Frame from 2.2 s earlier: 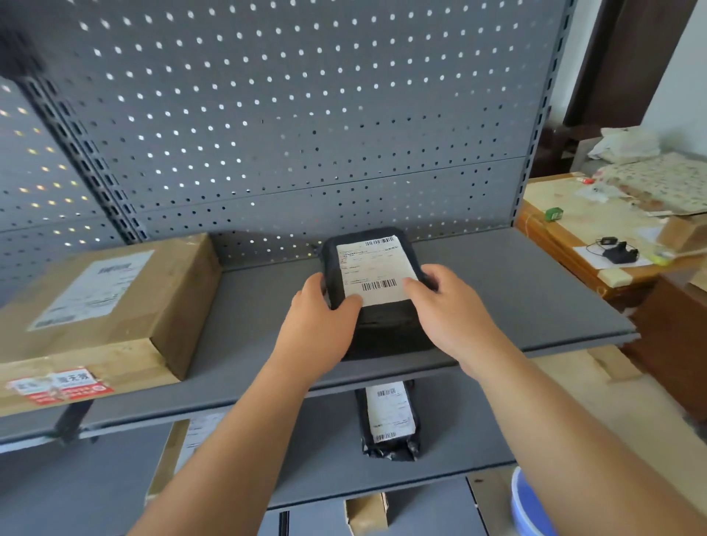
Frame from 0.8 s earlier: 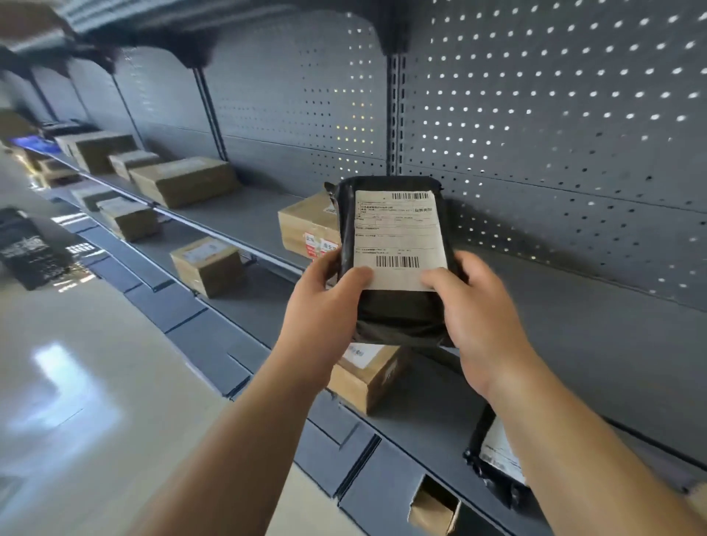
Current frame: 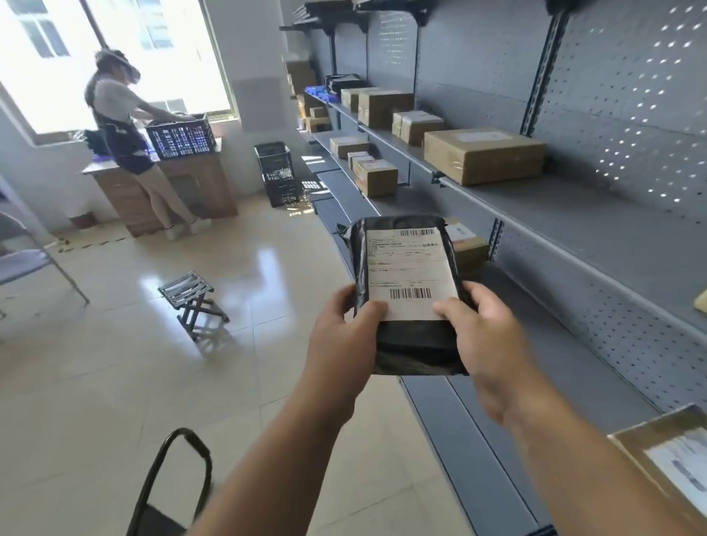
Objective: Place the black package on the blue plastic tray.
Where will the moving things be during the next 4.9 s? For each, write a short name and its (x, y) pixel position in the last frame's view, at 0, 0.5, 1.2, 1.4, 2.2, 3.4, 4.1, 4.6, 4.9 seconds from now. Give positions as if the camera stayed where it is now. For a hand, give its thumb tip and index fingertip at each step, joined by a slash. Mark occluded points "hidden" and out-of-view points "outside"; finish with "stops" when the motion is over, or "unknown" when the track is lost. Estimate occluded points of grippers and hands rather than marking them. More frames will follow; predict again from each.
black package with white label: (407, 293) (346, 229) (290, 183) (279, 167) (282, 130) (271, 107) (272, 93) (292, 78) (309, 70)
left hand: (378, 308)/(377, 283) (330, 230)/(329, 223) (278, 179)/(275, 179) (266, 162)/(264, 165) (274, 126)/(274, 126) (265, 103)/(265, 104) (266, 91)/(267, 90) (285, 76)/(287, 76) (301, 69)/(305, 68)
right hand: (439, 305)/(427, 284) (366, 227)/(359, 219) (302, 178)/(297, 174) (290, 162)/(286, 158) (290, 127)/(288, 125) (276, 104)/(274, 103) (275, 91)/(274, 89) (292, 76)/(293, 75) (307, 70)/(309, 69)

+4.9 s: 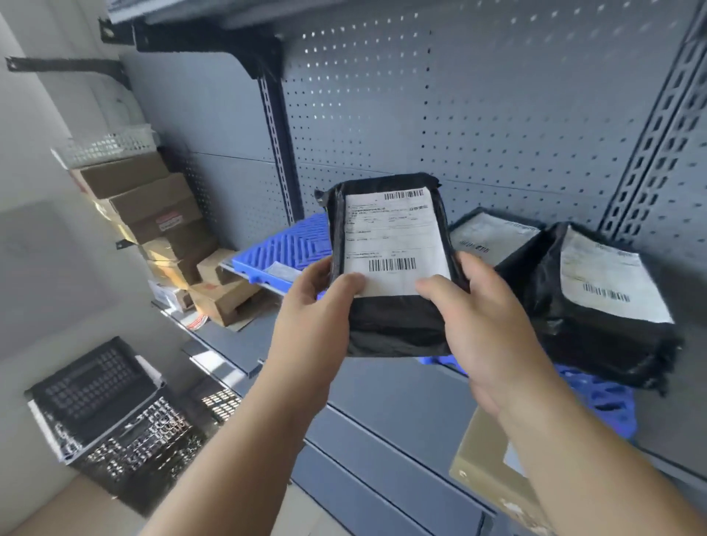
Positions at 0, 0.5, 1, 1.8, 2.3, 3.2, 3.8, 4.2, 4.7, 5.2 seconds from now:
black package with white label: (392, 263) (464, 204) (471, 216) (472, 223) (472, 223) hidden hidden hidden hidden hidden
left hand: (359, 282)/(360, 259) (433, 203)/(446, 197) (445, 190)/(449, 183) (443, 202)/(453, 170) (695, 336)/outside unknown
right hand: (426, 287)/(409, 263) (482, 216)/(475, 206) (503, 198)/(547, 182) (504, 232)/(544, 204) outside unknown

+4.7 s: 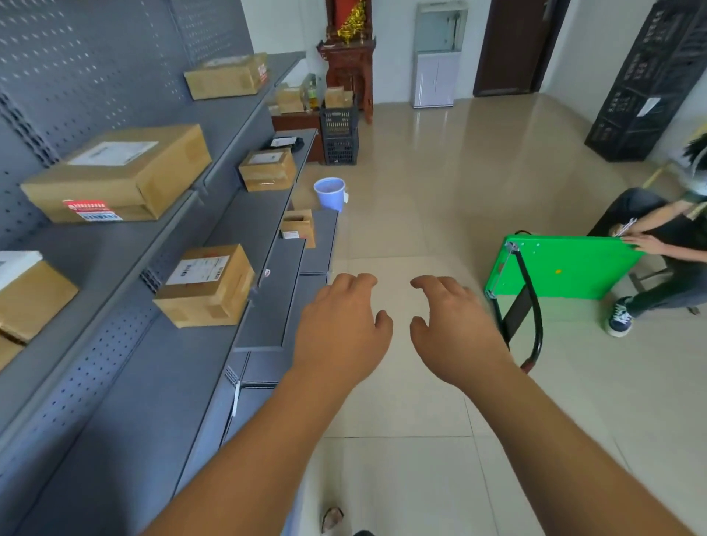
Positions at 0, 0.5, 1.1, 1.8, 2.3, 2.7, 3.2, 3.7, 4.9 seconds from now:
left hand: (381, 306)/(371, 273) (356, 195)/(352, 180) (389, 140)/(385, 132) (368, 112)/(364, 108) (365, 100)/(361, 98) (358, 92)/(354, 91) (325, 97)/(320, 98) (309, 105)/(304, 108) (287, 140)/(283, 145)
right hand: (421, 318)/(414, 280) (382, 201)/(385, 183) (411, 146)/(413, 136) (388, 115)/(389, 110) (379, 102)/(380, 99) (371, 92)/(369, 89) (335, 94)/(331, 93) (312, 101)/(306, 103) (288, 134)/(287, 136)

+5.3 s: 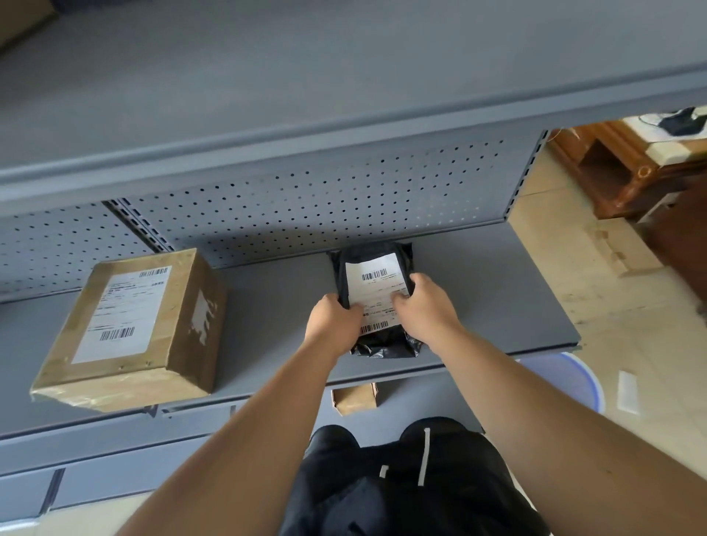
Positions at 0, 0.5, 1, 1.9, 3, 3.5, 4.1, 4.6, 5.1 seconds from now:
smaller black package with white label: (376, 298) (359, 319) (311, 344) outside hidden hidden hidden hidden hidden
left hand: (353, 305)/(355, 307) (316, 322)/(320, 315) (254, 357)/(243, 346) unknown
right hand: (396, 290)/(403, 286) (382, 301)/(392, 290) (336, 318)/(336, 302) outside unknown

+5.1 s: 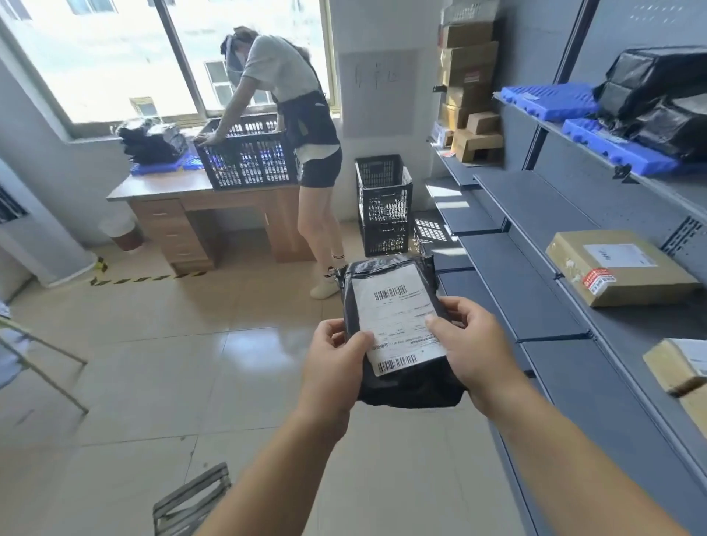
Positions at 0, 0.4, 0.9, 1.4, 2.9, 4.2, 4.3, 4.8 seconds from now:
smaller black package with white label: (400, 328) (419, 247) (436, 179) (446, 132) outside outside stops
left hand: (367, 333)/(360, 324) (395, 241)/(390, 238) (419, 174)/(416, 170) (429, 127)/(428, 124) (694, 51)/(704, 40) (672, 71)/(695, 50) (667, 70)/(690, 48) (623, 103)/(656, 82)
right hand: (430, 316)/(428, 305) (442, 235)/(442, 228) (455, 165)/(455, 159) (461, 118)/(460, 114) outside outside outside (649, 121)/(698, 107)

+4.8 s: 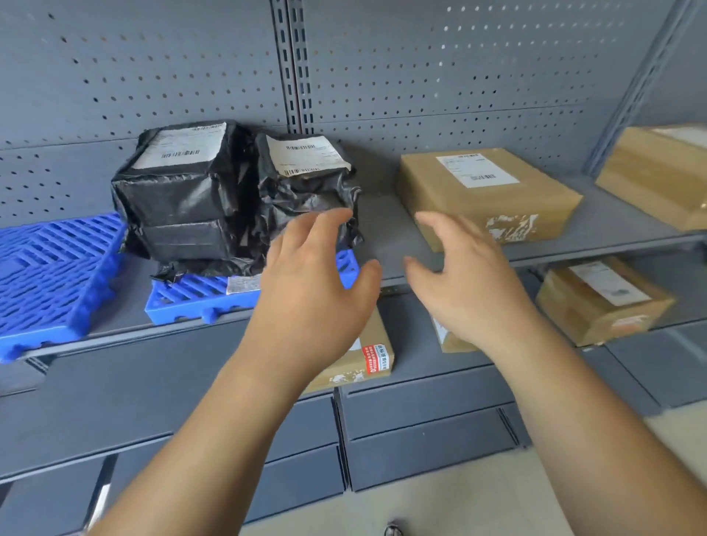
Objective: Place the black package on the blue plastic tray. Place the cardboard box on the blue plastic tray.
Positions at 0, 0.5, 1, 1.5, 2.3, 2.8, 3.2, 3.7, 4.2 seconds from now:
left hand: (371, 262)/(349, 209) (544, 277)/(525, 222) outside outside outside outside outside outside outside
right hand: (409, 255)/(418, 210) (590, 282)/(605, 230) outside outside outside outside outside outside outside

